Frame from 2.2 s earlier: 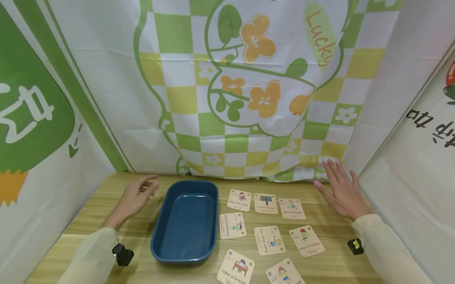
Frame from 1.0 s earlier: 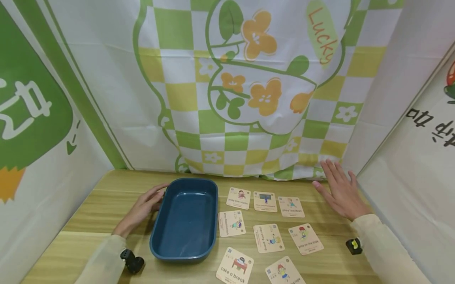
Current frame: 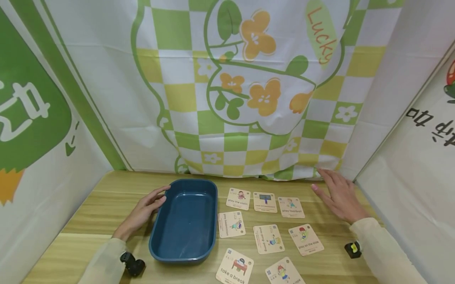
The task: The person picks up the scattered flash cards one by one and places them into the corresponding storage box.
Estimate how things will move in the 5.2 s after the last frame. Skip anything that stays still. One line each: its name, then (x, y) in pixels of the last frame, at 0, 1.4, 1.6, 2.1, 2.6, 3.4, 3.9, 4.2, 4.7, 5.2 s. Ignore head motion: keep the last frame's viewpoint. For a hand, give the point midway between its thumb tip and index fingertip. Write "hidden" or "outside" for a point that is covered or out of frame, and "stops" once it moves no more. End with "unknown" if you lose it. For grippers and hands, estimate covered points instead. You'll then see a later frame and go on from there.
right hand: (306, 177) (307, 192) (307, 196) (310, 205) (308, 215) (304, 226) (302, 230) (300, 233) stops

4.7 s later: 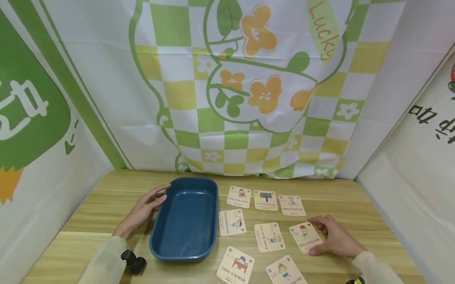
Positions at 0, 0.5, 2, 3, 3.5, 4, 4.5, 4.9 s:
"play on the slide" flash card: (306, 237) (307, 238) (306, 232) (298, 217) (290, 210) (280, 205) (270, 202) (260, 200)
right hand: (300, 233) (301, 233) (307, 220) (303, 213) (294, 207) (285, 203) (277, 200) (268, 197)

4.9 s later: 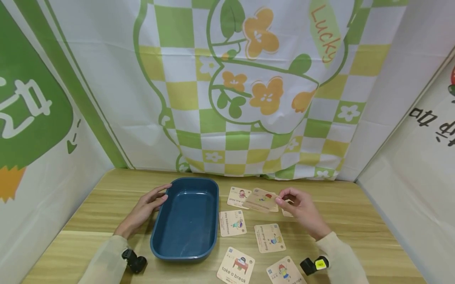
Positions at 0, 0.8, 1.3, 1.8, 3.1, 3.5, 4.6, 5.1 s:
"play on the slide" flash card: (261, 200) (236, 202) (220, 206) (209, 207) (200, 222) (200, 223) (193, 227) (193, 227)
right hand: (268, 198) (246, 199) (231, 201) (220, 202) (207, 216) (206, 218) (205, 219) (213, 217)

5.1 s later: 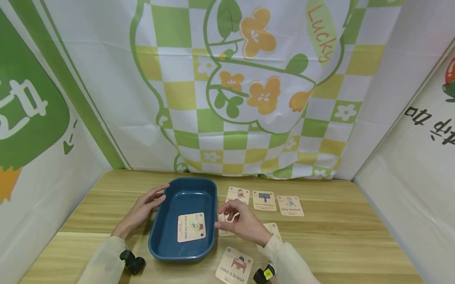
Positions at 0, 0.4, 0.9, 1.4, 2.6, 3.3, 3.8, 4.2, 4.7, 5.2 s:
right hand: (211, 217) (222, 215) (236, 213) (254, 209) (280, 201) (283, 203) (288, 203) (292, 202) stops

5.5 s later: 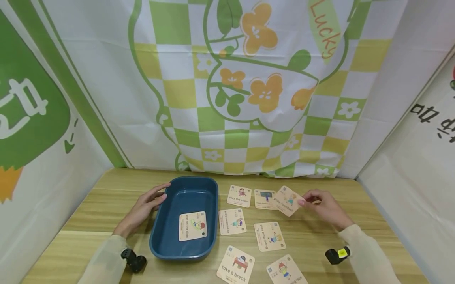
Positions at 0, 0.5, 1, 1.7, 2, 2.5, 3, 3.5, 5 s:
"play football" flash card: (287, 200) (275, 196) (259, 197) (229, 202) (217, 206) (208, 211) (206, 213) (191, 237) (191, 237)
right hand: (291, 200) (280, 197) (264, 198) (237, 202) (226, 205) (216, 209) (213, 211) (214, 211) (257, 197)

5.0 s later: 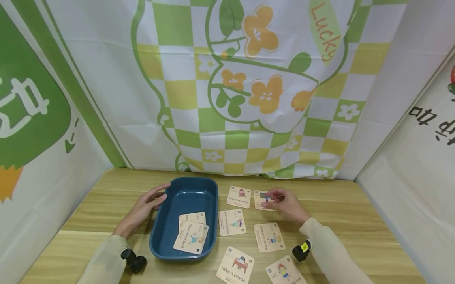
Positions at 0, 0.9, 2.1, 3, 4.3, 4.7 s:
blackboard picture flash card: (265, 200) (265, 200) (266, 201) (269, 199) (264, 195) (253, 197)
right hand: (257, 198) (261, 197) (264, 197) (272, 194) (269, 193) (260, 196)

